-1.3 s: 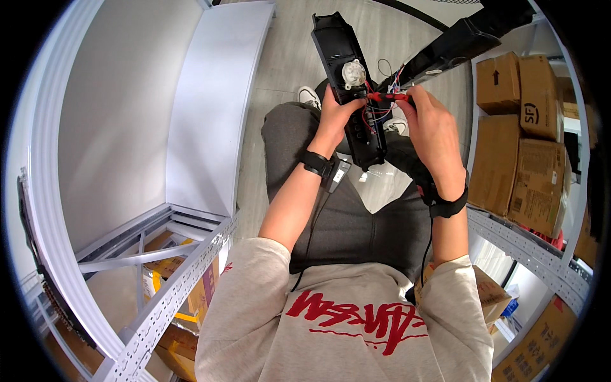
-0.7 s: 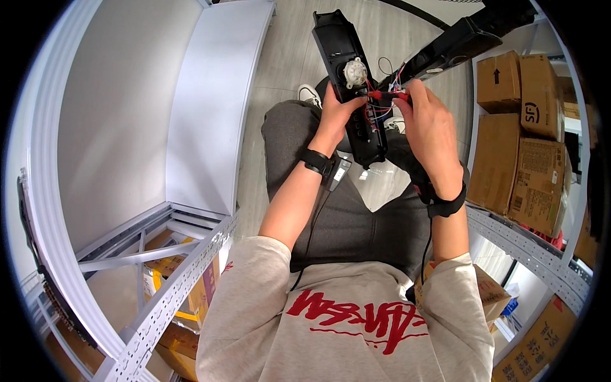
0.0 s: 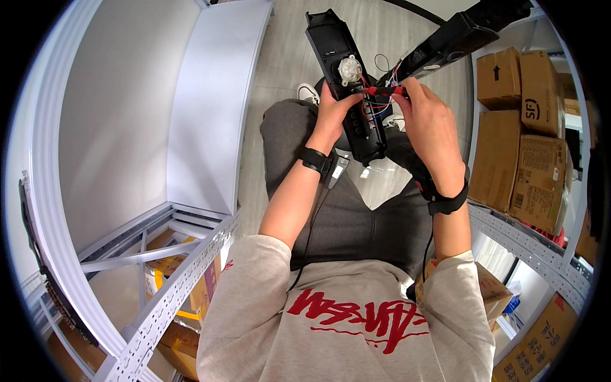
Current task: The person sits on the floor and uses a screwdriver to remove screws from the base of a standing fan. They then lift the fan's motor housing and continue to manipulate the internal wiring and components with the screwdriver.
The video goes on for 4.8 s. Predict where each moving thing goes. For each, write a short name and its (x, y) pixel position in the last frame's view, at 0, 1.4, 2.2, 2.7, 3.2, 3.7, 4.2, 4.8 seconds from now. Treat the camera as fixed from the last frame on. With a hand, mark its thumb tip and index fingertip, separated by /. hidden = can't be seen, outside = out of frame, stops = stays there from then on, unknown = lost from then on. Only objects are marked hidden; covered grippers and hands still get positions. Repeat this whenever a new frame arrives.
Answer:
red and black screwdriver: (391, 91) (392, 95) (391, 91) (391, 91) (390, 91) (391, 94) (392, 95) (406, 90)
right hand: (397, 93)/(412, 95) (404, 95)/(423, 103) (394, 88)/(418, 104) (399, 94)/(411, 88) (400, 94)/(409, 86) (397, 96)/(403, 86) (398, 97)/(399, 87) (417, 94)/(424, 88)

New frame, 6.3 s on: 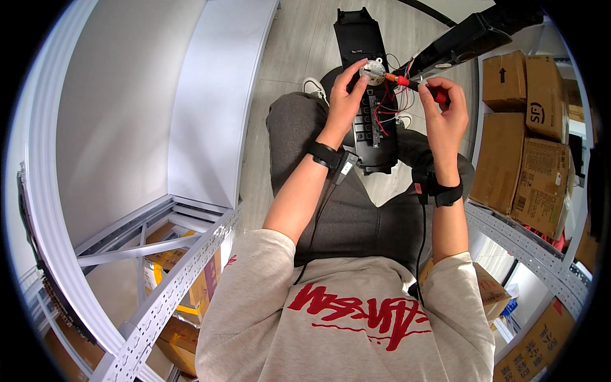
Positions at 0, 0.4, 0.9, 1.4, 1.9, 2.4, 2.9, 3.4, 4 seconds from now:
black plastic fan control panel: (368, 92) (364, 91) (359, 87) (354, 87) (352, 87) (353, 87) (345, 81) stops
red and black screwdriver: (411, 84) (424, 87) (407, 118) (394, 124) (393, 124) (393, 122) (444, 132) (410, 138) (405, 136)
small metal screw: (364, 71) (360, 71) (350, 65) (343, 50) (317, 44) stops
left hand: (367, 78)/(365, 63) (355, 73)/(360, 69) (345, 69)/(351, 66) (335, 55)/(336, 50) (336, 57)/(315, 43) (365, 98)/(359, 84) (358, 91)/(347, 76) unknown
right hand: (423, 87)/(431, 82) (441, 86)/(449, 82) (393, 117)/(398, 110) (384, 128)/(385, 114) (383, 127)/(384, 114) (384, 122)/(384, 111) (446, 124)/(444, 124) (417, 134)/(418, 134) (409, 132)/(419, 136)

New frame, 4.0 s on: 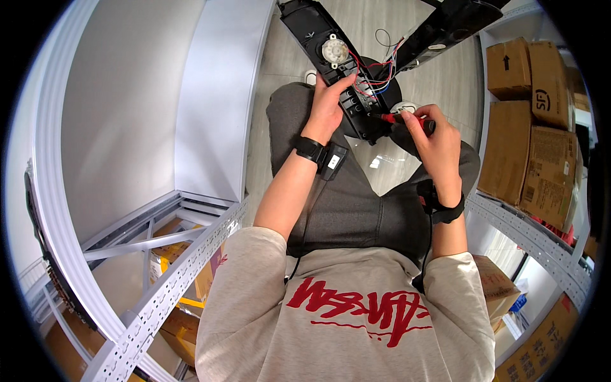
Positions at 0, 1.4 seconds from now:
right hand: (405, 115)/(417, 120) (412, 113)/(431, 125)

